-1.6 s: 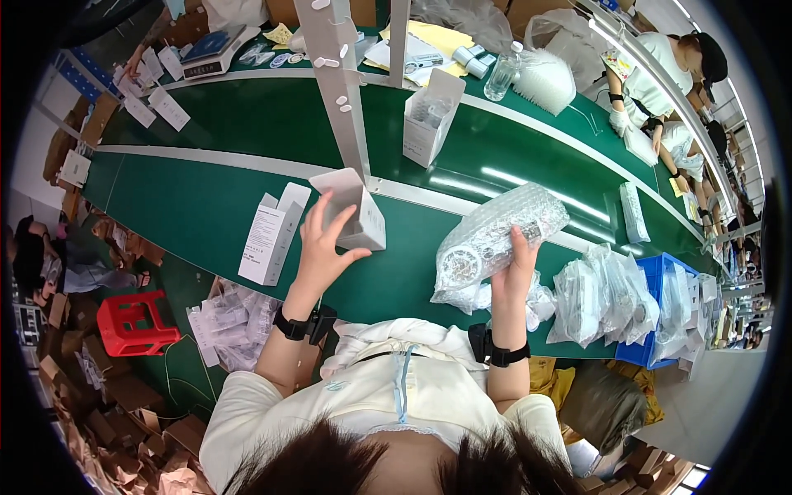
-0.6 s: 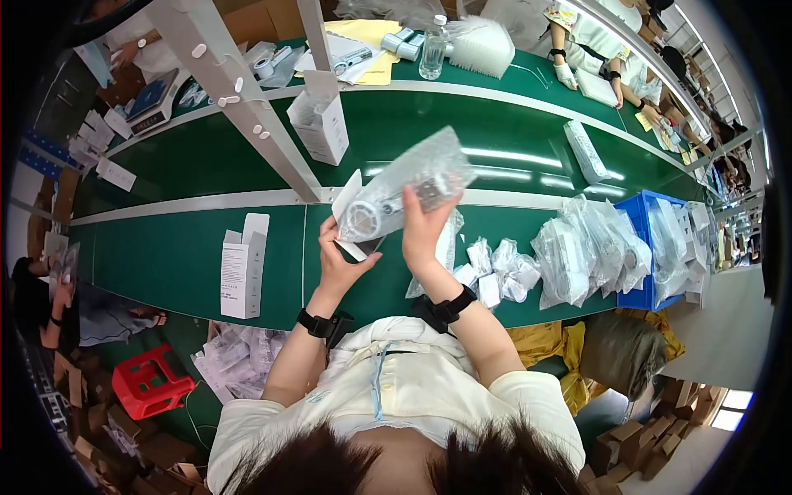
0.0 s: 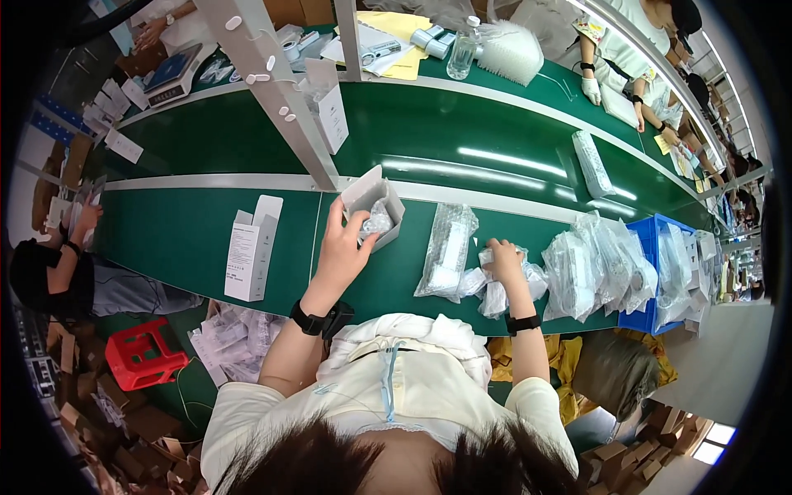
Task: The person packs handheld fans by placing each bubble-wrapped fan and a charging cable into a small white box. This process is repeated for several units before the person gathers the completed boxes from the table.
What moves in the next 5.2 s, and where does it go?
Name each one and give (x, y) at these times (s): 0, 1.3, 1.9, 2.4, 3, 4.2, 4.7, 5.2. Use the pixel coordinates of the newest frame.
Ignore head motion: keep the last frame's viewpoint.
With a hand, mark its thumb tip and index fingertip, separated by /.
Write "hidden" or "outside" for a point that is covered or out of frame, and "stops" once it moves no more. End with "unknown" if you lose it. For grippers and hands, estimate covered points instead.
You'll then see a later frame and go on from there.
small white box: (374, 213) (376, 163) (343, 126) stops
small white box: (250, 254) (259, 253) (341, 283) (388, 185) (377, 221) (353, 250) (477, 207) (472, 124)
bubble-wrapped fan: (592, 165) (592, 165) (592, 165) (498, 84) (409, 172) hidden hidden hidden
bagged charging cable: (491, 259) (374, 195) (412, 92) (412, 92) (412, 92) (412, 92) hidden hidden
bagged charging cable: hidden hidden hidden hidden hidden (372, 253) (390, 181) (420, 104)
left hand: (374, 235)/(363, 216) (277, 266)/(246, 230) (344, 296)/(337, 257) (387, 239)/(375, 197) (399, 244)/(367, 211) (352, 232)/(344, 227) (377, 164)/(370, 160) (412, 92)/(402, 83)
right hand: (486, 266)/(489, 250) (374, 230)/(382, 175) (491, 138)/(503, 111) (515, 153)/(531, 122) (425, 210)/(428, 167) (400, 271)/(400, 265) (428, 286)/(433, 262) (497, 345)/(523, 337)

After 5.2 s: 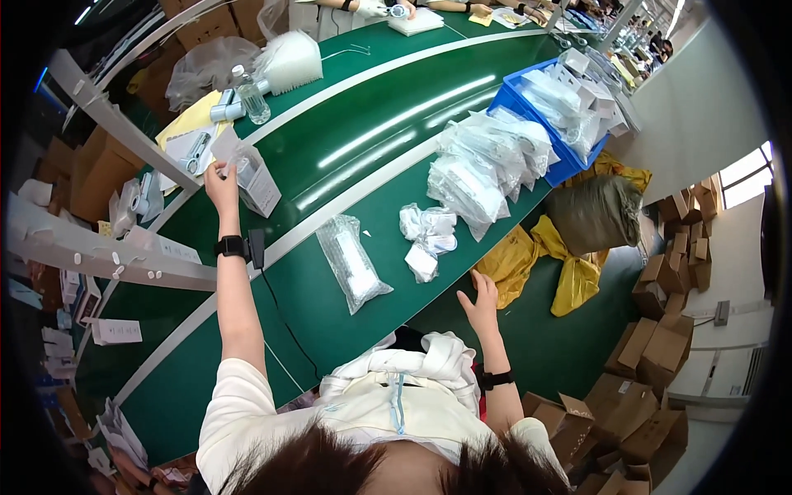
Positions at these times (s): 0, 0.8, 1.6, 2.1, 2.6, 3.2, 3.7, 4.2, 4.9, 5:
small white box: (251, 179) (260, 200) stops
bubble-wrapped fan: (353, 261) (377, 237) (445, 231) (436, 233) (423, 232) (432, 230) (437, 226) (452, 232) stops
bubble-wrapped fan: hidden hidden hidden hidden (450, 83) (450, 83) (450, 83) (450, 83) (434, 166) (436, 166)
pile of bagged cables: (427, 238) (448, 236) (389, 241) (383, 237) (380, 243) (397, 236) (403, 227) (403, 238) stops
left hand: (233, 168)/(222, 167) (388, 259)/(375, 236) (362, 233)/(366, 225) (416, 239)/(421, 212) (424, 265)/(434, 244) (393, 240)/(385, 224) (388, 225)/(384, 214) (402, 158)/(389, 133) (423, 216)/(430, 184) (420, 216)/(428, 182)
right hand: (456, 293)/(471, 270) (445, 235)/(456, 228) (390, 241)/(399, 228) (457, 229)/(452, 221) (445, 221)/(442, 210) (451, 218)/(455, 217) (451, 243)/(449, 231) (537, 255)/(536, 250) (576, 256)/(576, 252) (578, 247)/(578, 242)

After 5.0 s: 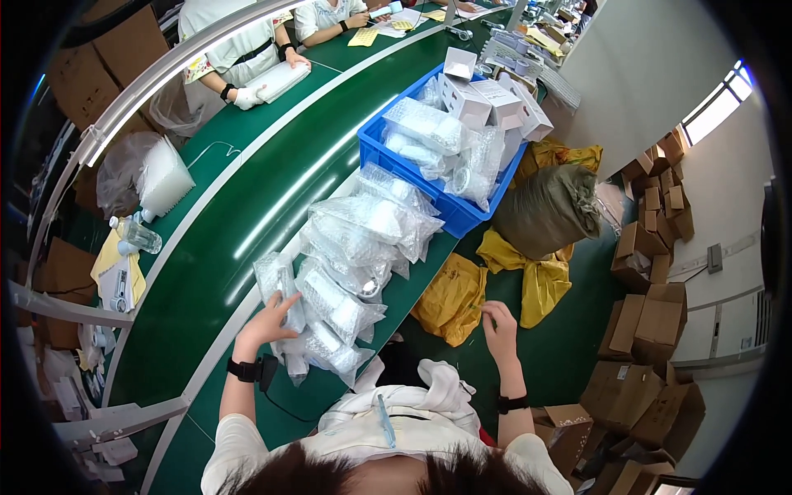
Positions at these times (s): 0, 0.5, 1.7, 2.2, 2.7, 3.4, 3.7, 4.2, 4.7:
small white box: (528, 111) (528, 111) (513, 109) (488, 85) (240, 388) (197, 393) (213, 363) (221, 357) (218, 377)
small white box: (499, 103) (499, 103) (492, 103) (456, 111) (239, 422) (224, 425) stops
small white box: (465, 101) (465, 101) (464, 99) (407, 124) (227, 451) stops
small white box: (459, 63) (459, 63) (435, 79) (338, 106) (201, 460) (214, 469) stops
bubble-wrapped fan: (280, 293) hidden hidden hidden (255, 320) (245, 319) (288, 288) (217, 329) (199, 389)
left hand: (295, 333)/(295, 294) (408, 68)/(390, 64) (439, 84)/(424, 81) (366, 148)/(318, 124) (232, 483)/(213, 462) (227, 415)/(175, 398) (233, 381)/(187, 378) (238, 380)/(209, 365) (243, 391)/(211, 395)
right hand: (492, 315)/(490, 310) (546, 121)/(549, 120) (519, 103)/(511, 112) (509, 111)/(492, 104) (255, 398)/(247, 366) (248, 339)/(239, 305) (281, 277)/(282, 248) (213, 307)/(227, 280) (222, 387)/(201, 379)

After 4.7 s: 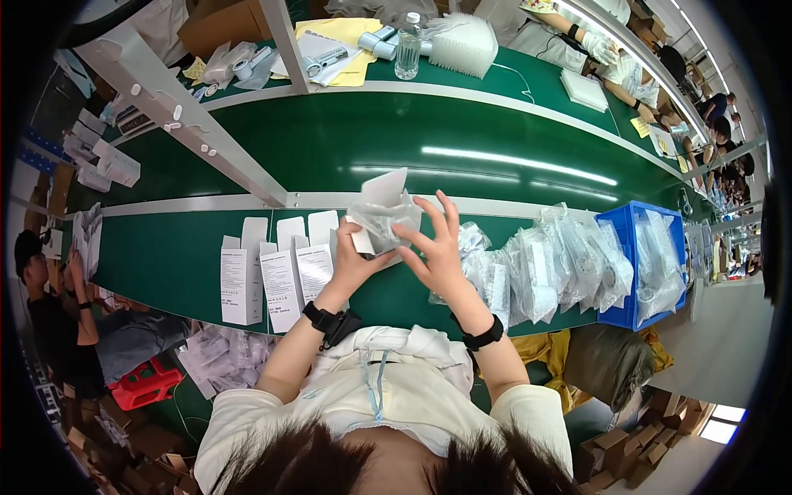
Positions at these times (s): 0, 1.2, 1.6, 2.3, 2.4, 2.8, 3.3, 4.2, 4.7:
small white box: (377, 223) (365, 250) (362, 250) (363, 252) (368, 251) (367, 251) (365, 248) (422, 117) (256, 146)
small white box: (317, 262) (317, 262) (317, 262) (317, 262) (317, 262) (317, 262) (326, 275) (342, 283) (383, 244)
bubble-wrapped fan: (389, 220) (381, 239) (379, 240) (380, 241) (385, 238) (382, 240) hidden hidden hidden
bubble-wrapped fan: hidden hidden hidden hidden hidden hidden (559, 174) (559, 174) (538, 174)
bagged charging cable: hidden (360, 308) (342, 294) (374, 309) (415, 293) (342, 344) (354, 261) (430, 99) (307, 142)
left hand: (390, 258)/(361, 230) (370, 230)/(365, 227) (369, 231)/(363, 228) (372, 230)/(365, 226) (373, 230)/(366, 226) (373, 229)/(366, 226) (323, 249)/(314, 227) (343, 269)/(312, 233) (382, 276)/(371, 224)
right hand: (412, 243)/(412, 219) (450, 236)/(455, 232) (442, 228)/(450, 227) (460, 225)/(464, 228) (464, 232)/(466, 232) (472, 224)/(472, 219) (388, 266)/(381, 248) (424, 165)/(447, 128) (536, 176)/(560, 167)

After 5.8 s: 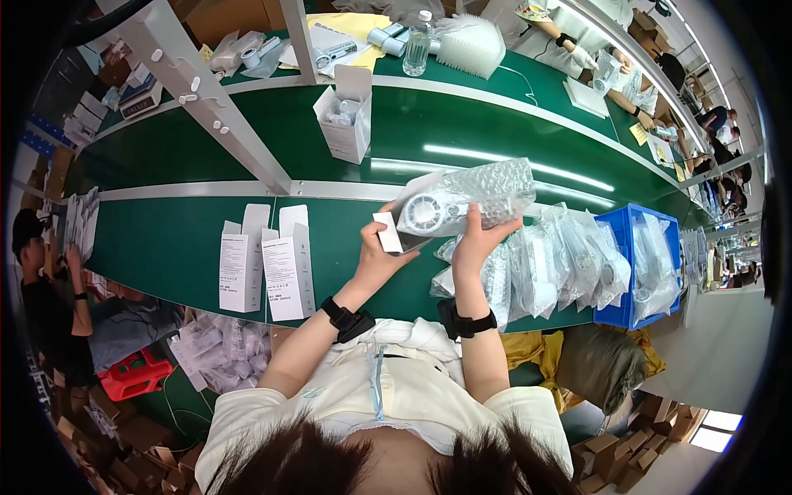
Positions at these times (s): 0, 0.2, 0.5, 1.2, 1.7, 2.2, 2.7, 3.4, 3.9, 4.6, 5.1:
small white box: (402, 229) (399, 227) (378, 235) (385, 234) (384, 228) (377, 234) (453, 138) (204, 146) stops
small white box: (287, 270) (287, 270) (287, 270) (287, 270) (287, 270) (293, 268) (333, 279) (407, 238) (386, 248) (390, 260) (388, 256)
bubble-wrapped fan: (496, 282) (496, 282) (496, 282) (496, 282) (496, 282) (496, 282) (493, 284) (488, 286) (424, 225) (376, 276) (378, 281)
bubble-wrapped fan: (468, 198) (418, 215) (381, 242) (370, 245) hidden hidden hidden hidden hidden hidden hidden
bubble-wrapped fan: hidden hidden hidden (579, 180) (579, 180) (579, 180) (579, 180) (579, 180) (579, 180) (524, 159) (447, 215)
bagged charging cable: hidden hidden hidden (437, 240) (382, 239) (378, 236) (456, 127) (332, 113) stops
left hand: (417, 250)/(386, 226) (418, 252)/(389, 226) (379, 263)/(351, 230) (376, 234)/(370, 228) (367, 232)/(366, 224) (289, 263)/(271, 240) (329, 258)/(312, 234) (396, 270)/(393, 239) (400, 266)/(375, 230) (383, 287)/(373, 235) (389, 288)/(364, 251)
right hand: (461, 207)/(504, 203) (427, 232)/(438, 213) (452, 231)/(457, 213) (448, 239)/(454, 228) (389, 269)/(388, 252) (381, 258)/(399, 208) (430, 155)/(464, 126) (492, 285)/(519, 255) (416, 242)/(454, 210) (519, 189)/(526, 166) (426, 257)/(415, 222)

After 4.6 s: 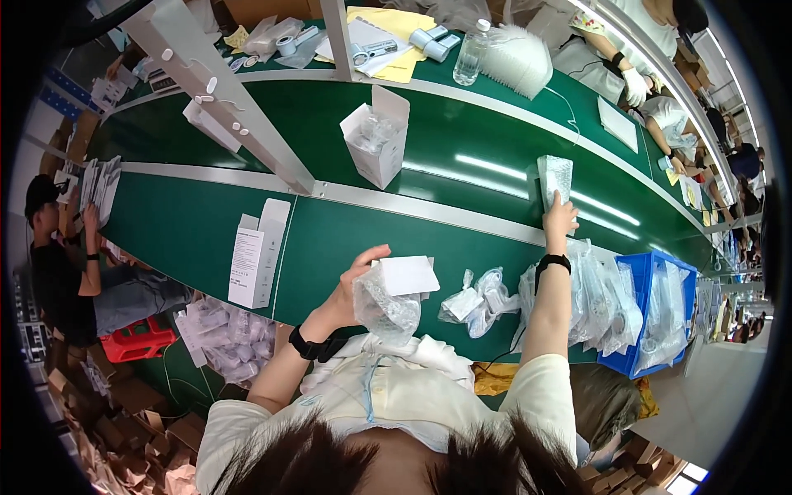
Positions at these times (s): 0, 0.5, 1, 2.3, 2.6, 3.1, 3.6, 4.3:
small white box: (403, 282) (401, 285) (406, 260) (383, 253) (377, 255) (432, 118) (406, 124) (406, 124)
small white box: (256, 261) (256, 261) (256, 261) (256, 261) (256, 261) (296, 291) (321, 268) (403, 260)
bubble-wrapped fan: (385, 306) (386, 318) (397, 295) hidden hidden hidden hidden hidden
bubble-wrapped fan: (554, 186) (468, 244) (468, 244) (468, 244) (468, 244) (468, 244) (459, 233) (452, 227)
bagged charging cable: hidden hidden hidden (378, 266) (376, 260) (435, 113) (404, 115) (404, 115)
left hand: (392, 306)/(389, 255) (398, 311)/(377, 276) (399, 299)/(402, 288) (375, 247)/(374, 243) (327, 240)/(314, 214) (302, 285)/(272, 254) (315, 263)/(297, 231) (418, 268)/(390, 236)
right hand: (544, 216)/(555, 193) (440, 283)/(434, 248) (430, 229)/(431, 227) (387, 290)/(376, 280) (385, 286)/(385, 247) (426, 138)/(486, 104) (461, 256)/(465, 209) (455, 225)/(501, 210)

